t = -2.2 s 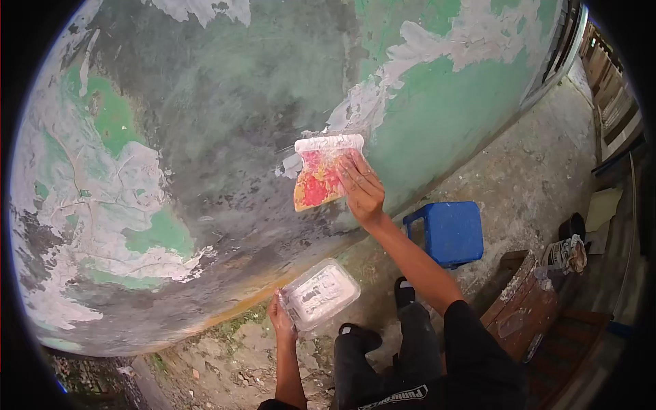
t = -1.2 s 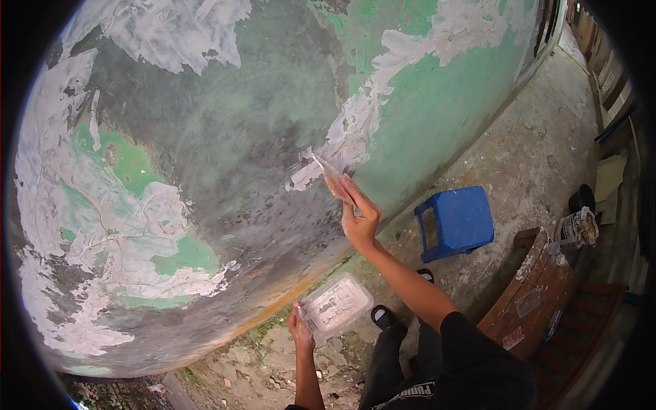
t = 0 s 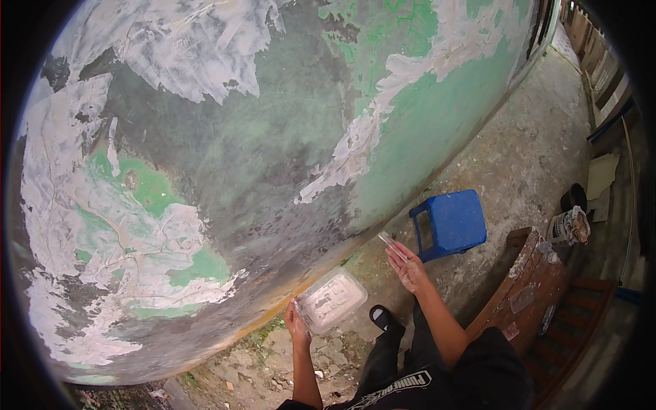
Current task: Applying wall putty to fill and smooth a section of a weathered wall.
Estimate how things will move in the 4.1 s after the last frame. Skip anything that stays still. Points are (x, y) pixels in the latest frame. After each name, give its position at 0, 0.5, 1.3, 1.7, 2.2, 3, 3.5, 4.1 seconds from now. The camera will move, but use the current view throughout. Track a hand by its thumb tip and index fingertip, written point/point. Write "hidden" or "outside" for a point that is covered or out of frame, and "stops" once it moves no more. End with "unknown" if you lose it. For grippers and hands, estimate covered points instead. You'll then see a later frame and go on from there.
red plastic putty scraper: (393, 246) (380, 229) (363, 165) (351, 168) (361, 171) (323, 181) (335, 180) (339, 178)
clear plastic putty tray: (331, 301) (322, 300) (322, 313) (322, 318) (331, 316) (336, 319) (336, 322) (340, 325)
left hand: (291, 301)/(303, 299) (281, 301)/(294, 299) (284, 313)/(297, 311) (285, 315)/(297, 313) (296, 312)/(306, 310) (300, 316)/(311, 314) (302, 320)/(314, 318) (305, 325)/(317, 323)
right hand: (397, 260)/(395, 242) (387, 237)/(386, 246) (371, 189)/(367, 172) (353, 179)/(345, 165) (364, 186)/(361, 167) (317, 198)/(323, 175) (338, 196)/(327, 186) (341, 194)/(329, 186)

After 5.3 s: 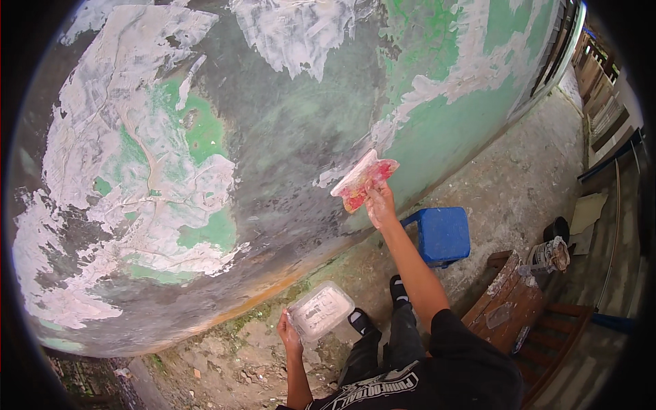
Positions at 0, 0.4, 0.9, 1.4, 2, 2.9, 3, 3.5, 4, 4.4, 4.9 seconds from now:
red plastic putty scraper: (364, 179) (358, 186) (360, 273) (374, 288) (312, 312) (310, 359) (310, 365) (260, 320) (226, 258) (157, 197) (164, 215)
clear plastic putty tray: (321, 312) (319, 312) (312, 291) (300, 282) (316, 309) (310, 327) (312, 331) (281, 336) (231, 313) (220, 317) (222, 319)
left hand: (285, 312)/(297, 310) (284, 313)/(295, 310) (277, 306)/(289, 300) (261, 308)/(276, 298) (268, 306)/(287, 306) (264, 336)/(282, 329) (265, 339)/(284, 330) (233, 343)/(252, 334) (183, 314)/(201, 305) (183, 321)/(198, 314) (187, 318)/(202, 315)
right hand: (366, 185)/(370, 175) (357, 188)/(360, 184) (364, 267)/(364, 269) (380, 291)/(379, 286) (332, 313)/(326, 308) (326, 350)/(324, 345) (325, 355)/(324, 349) (274, 327)/(271, 322) (236, 256)/(229, 250) (175, 219)/(164, 205) (178, 235)/(162, 224)

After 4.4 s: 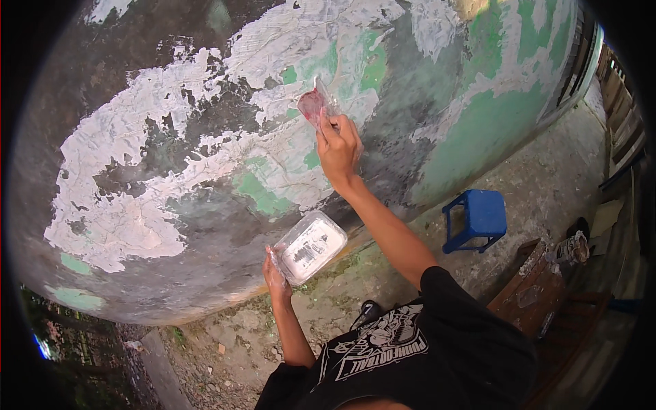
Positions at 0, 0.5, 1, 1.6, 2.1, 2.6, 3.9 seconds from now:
red plastic putty scraper: (315, 107) (321, 119) (305, 120) (298, 138) (296, 248) (309, 265) (355, 143)
clear plastic putty tray: (310, 247) (305, 255) (305, 260) (306, 260) (314, 250) (319, 249) (323, 207)
left hand: (269, 249)/(283, 247) (268, 252)/(282, 252) (268, 256)/(282, 258) (269, 252)/(283, 255) (279, 239)/(292, 238) (280, 238)/(297, 239) (272, 194)/(291, 194)
right hand: (323, 129)/(322, 113) (324, 140)/(321, 124) (306, 141)/(307, 127) (304, 159)/(307, 154) (312, 251)/(313, 246) (329, 259)/(329, 255) (366, 141)/(359, 140)

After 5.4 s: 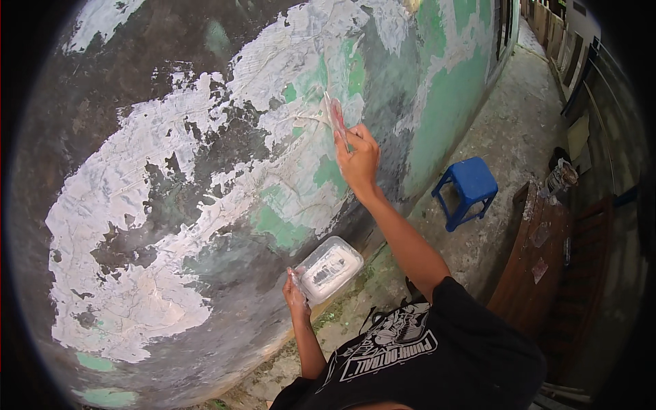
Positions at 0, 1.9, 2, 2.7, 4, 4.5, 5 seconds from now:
red plastic putty scraper: (337, 119) (313, 141) (329, 127) (341, 154) (328, 317) (345, 326) (367, 321)
clear plastic putty tray: (328, 271) (336, 265) (339, 267) (337, 269) (333, 295) (351, 307) (367, 309)
left hand: (289, 270)/(303, 270) (294, 264)/(308, 263) (296, 264)/(310, 264) (295, 267)/(310, 266) (291, 293)/(309, 292) (310, 311)/(327, 308) (323, 315)/(340, 313)
right hand: (338, 136)/(340, 135) (325, 159)/(322, 146) (332, 147)/(329, 134) (345, 167)/(344, 164) (347, 306)/(343, 304) (372, 319)/(363, 318) (387, 319)/(386, 316)

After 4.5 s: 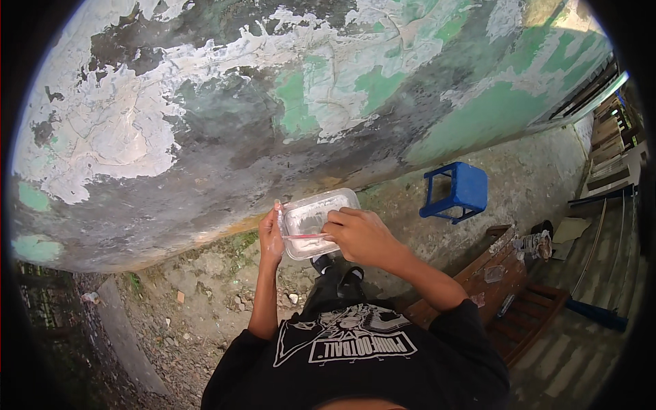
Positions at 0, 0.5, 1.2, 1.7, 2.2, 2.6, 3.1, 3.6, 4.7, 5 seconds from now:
red plastic putty scraper: (310, 237) (337, 241) (346, 203) (346, 219) (344, 222) (357, 189) (333, 137) (328, 141) (323, 158) (343, 144)
clear plastic putty tray: (319, 222) (334, 232) (311, 219) (308, 228) (294, 229) (275, 204) (263, 221) (261, 225) (259, 233) (263, 238)
left hand: (277, 205)/(294, 211) (289, 215)/(305, 222) (277, 190)/(291, 198) (279, 202)/(292, 207) (261, 210)/(274, 213) (234, 188)/(249, 191) (236, 200)/(245, 205) (236, 202)/(244, 208) (240, 211)/(246, 215) (242, 214)/(248, 218)
right hand: (339, 242)/(332, 237) (357, 249)/(357, 246) (350, 222)/(352, 214) (350, 234)/(355, 229) (349, 229)/(345, 223) (360, 197)/(357, 191) (326, 151)/(332, 142) (326, 154)/(334, 141) (325, 168)/(333, 156) (335, 157)/(346, 146)

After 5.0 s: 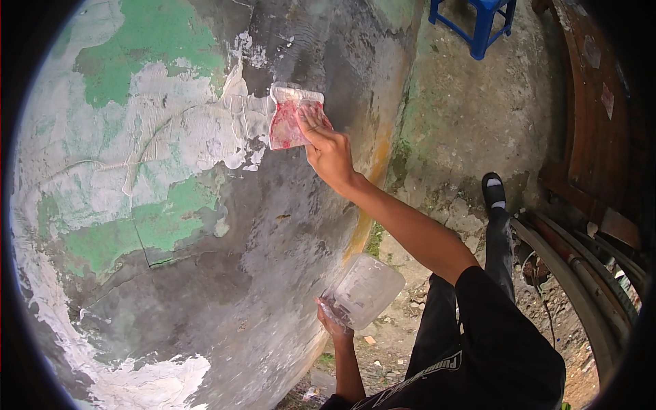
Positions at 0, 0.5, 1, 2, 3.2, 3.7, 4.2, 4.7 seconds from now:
red plastic putty scraper: (295, 117) (280, 111) (300, 150) (297, 144) (307, 334) (334, 398) outside outside
clear plastic putty tray: (363, 292) (362, 293) (358, 297) (351, 302) (350, 307) (338, 338) (350, 355) (369, 377)
left hand: (315, 300)/(328, 289) (316, 303)/(329, 292) (313, 309)/(324, 298) (311, 312)/(322, 302) (296, 311)/(315, 302) (284, 355)/(304, 337) (293, 375)/(314, 353) (298, 390)/(323, 365)
right hand: (313, 138)/(300, 114) (297, 135)/(287, 108) (314, 171)/(298, 149) (311, 162)/(301, 141) (336, 332)/(313, 321) (363, 392)/(331, 393) outside outside

